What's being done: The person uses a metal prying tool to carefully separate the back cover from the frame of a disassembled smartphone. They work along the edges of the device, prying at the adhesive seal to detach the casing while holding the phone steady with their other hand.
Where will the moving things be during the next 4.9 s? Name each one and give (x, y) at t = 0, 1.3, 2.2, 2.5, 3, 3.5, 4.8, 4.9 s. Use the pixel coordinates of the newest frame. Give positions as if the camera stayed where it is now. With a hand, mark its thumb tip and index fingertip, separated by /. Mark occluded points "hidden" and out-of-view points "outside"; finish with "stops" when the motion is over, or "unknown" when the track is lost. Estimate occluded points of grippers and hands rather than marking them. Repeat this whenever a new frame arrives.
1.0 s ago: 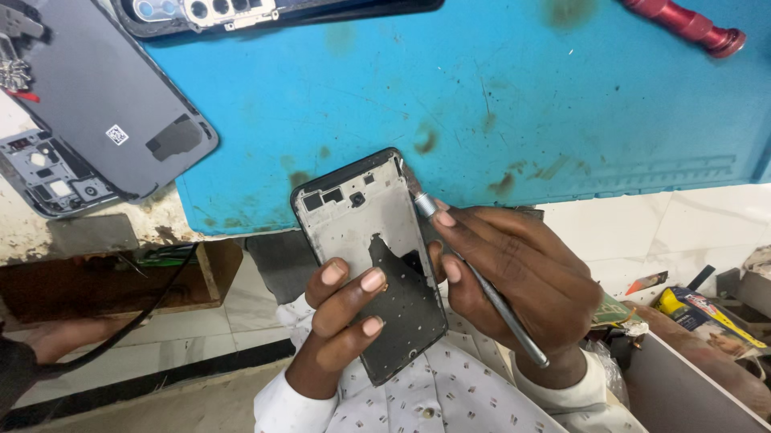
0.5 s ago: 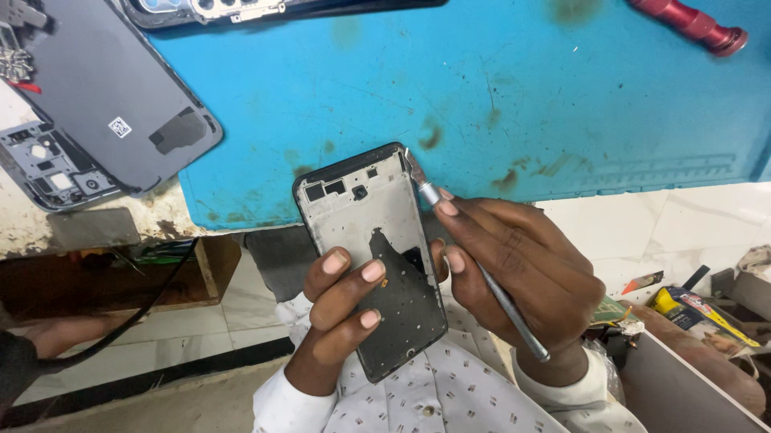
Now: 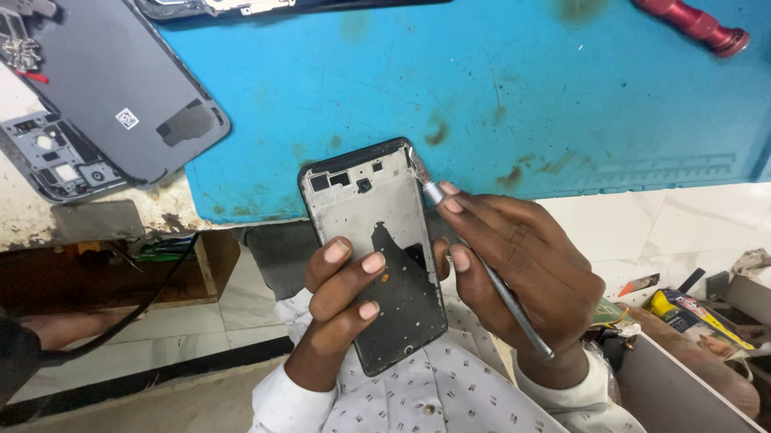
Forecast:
smartphone frame with silver and black interior: (373, 255) (384, 253) (371, 255) (358, 248) (360, 245) (401, 254) (398, 249) (396, 250)
silver metal prying knife: (481, 257) (487, 258) (480, 250) (469, 233) (484, 231) (504, 248) (513, 235) (513, 235)
left hand: (408, 261)/(359, 297) (415, 265)/(369, 303) (401, 269)/(346, 300) (421, 250)/(339, 291) (418, 246)/(375, 241) (437, 265)/(397, 310) (440, 263)/(391, 304) (437, 264)/(388, 304)
right hand: (454, 235)/(457, 197) (461, 231)/(459, 198) (452, 228)/(450, 194) (440, 220)/(444, 185) (453, 218)/(456, 182) (488, 223)/(475, 191) (508, 210)/(491, 185) (508, 211)/(491, 186)

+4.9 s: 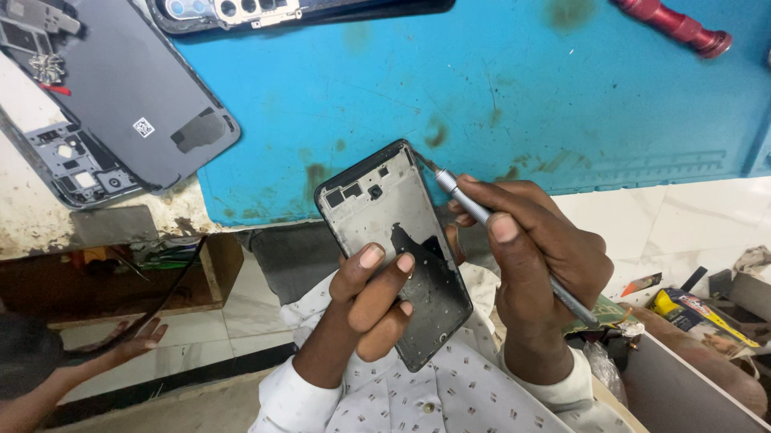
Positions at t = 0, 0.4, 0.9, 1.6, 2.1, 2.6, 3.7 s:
smartphone frame with silver and black interior: (395, 253) (394, 253) (366, 257) (375, 257) (345, 241) (341, 241) (319, 322)
silver metal prying knife: (505, 236) (502, 237) (509, 236) (503, 236) (502, 221) (495, 214) (668, 89)
left hand: (435, 265)/(388, 306) (432, 261)/(387, 303) (419, 242)/(384, 234) (438, 251)/(362, 300) (420, 269)/(305, 281) (415, 264)/(302, 281) (373, 381)/(276, 325)
right hand: (499, 213)/(483, 189) (498, 213)/(481, 189) (493, 205)/(485, 174) (487, 206)/(478, 173) (478, 192)/(471, 163) (474, 185)/(461, 156) (643, 90)/(683, 48)

